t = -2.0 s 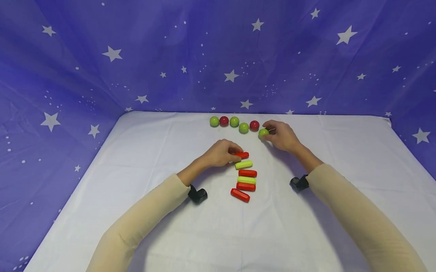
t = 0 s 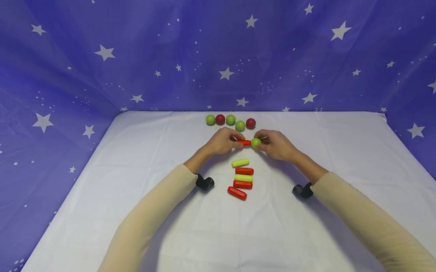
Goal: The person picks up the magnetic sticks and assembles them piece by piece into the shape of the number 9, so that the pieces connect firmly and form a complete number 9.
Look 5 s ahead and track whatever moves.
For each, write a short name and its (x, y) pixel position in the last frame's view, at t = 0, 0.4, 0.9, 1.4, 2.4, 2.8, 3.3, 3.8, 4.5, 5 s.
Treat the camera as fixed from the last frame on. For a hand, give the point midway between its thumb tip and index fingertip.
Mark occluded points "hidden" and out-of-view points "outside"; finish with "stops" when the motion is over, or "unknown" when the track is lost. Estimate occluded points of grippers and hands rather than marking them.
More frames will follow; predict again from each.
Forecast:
green magnetic ball: (211, 119) (211, 119) (211, 119) (211, 119) (211, 119) (211, 120) (210, 121) (210, 126) (215, 132) (227, 137)
left hand: (243, 143) (242, 143) (242, 143) (243, 143) (206, 116) (210, 115) (211, 119) (211, 124) (217, 131) (229, 137)

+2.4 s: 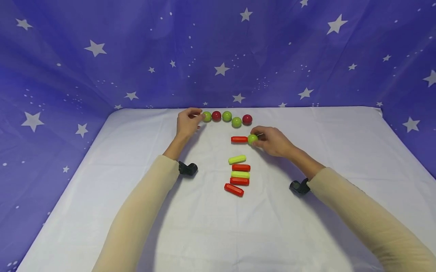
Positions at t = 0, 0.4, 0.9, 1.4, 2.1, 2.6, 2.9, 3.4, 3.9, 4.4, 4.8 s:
green magnetic ball: (206, 116) (207, 117) (206, 118) (206, 123) (211, 130) (223, 134) (225, 137) stops
left hand: (202, 113) (206, 112) (207, 116) (207, 121) (213, 128) (225, 134) (227, 136) stops

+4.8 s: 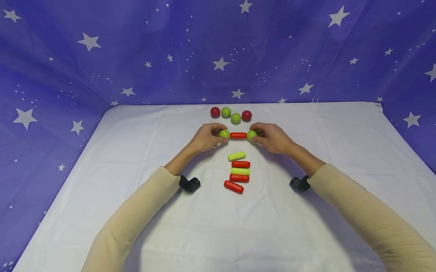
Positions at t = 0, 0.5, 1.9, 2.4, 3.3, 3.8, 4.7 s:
yellow-green magnetic stick: (236, 156) (236, 156) (218, 151) (218, 149) (224, 147) stops
left hand: (227, 135) (227, 134) (217, 150) (220, 149) (226, 143) stops

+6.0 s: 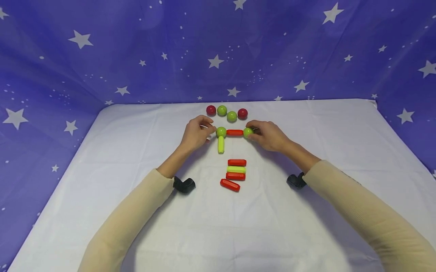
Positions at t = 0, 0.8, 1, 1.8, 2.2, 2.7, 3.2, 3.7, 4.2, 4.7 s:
red magnetic ball: (211, 110) (211, 111) (211, 110) (210, 111) (210, 112) (210, 113) (209, 114) (210, 116) (211, 123) (217, 142)
left hand: (213, 126) (211, 110) (211, 108) (211, 110) (210, 109) (210, 111) (210, 112) (210, 114) (213, 122) (218, 142)

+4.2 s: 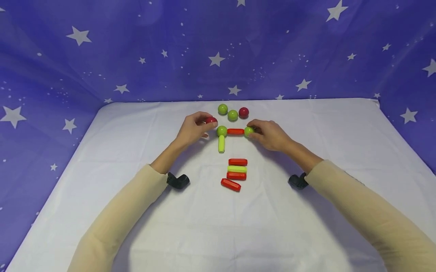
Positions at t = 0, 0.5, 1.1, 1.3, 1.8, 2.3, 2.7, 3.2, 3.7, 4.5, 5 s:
red magnetic ball: (212, 122) (218, 141) (222, 157) (221, 157) (223, 156) stops
left hand: (213, 121) (219, 142) (224, 159) (223, 159) (224, 157) (225, 157) (226, 157) (225, 157) (225, 157) (225, 155) (224, 153)

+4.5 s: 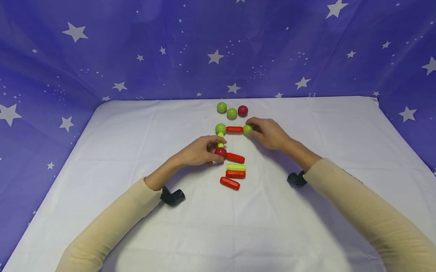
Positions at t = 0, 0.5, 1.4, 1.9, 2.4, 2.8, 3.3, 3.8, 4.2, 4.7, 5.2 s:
right hand: (246, 129) (246, 127) (233, 153) (233, 153) (234, 152) (234, 151) (234, 151) (235, 149) (244, 121) (243, 108) (242, 109)

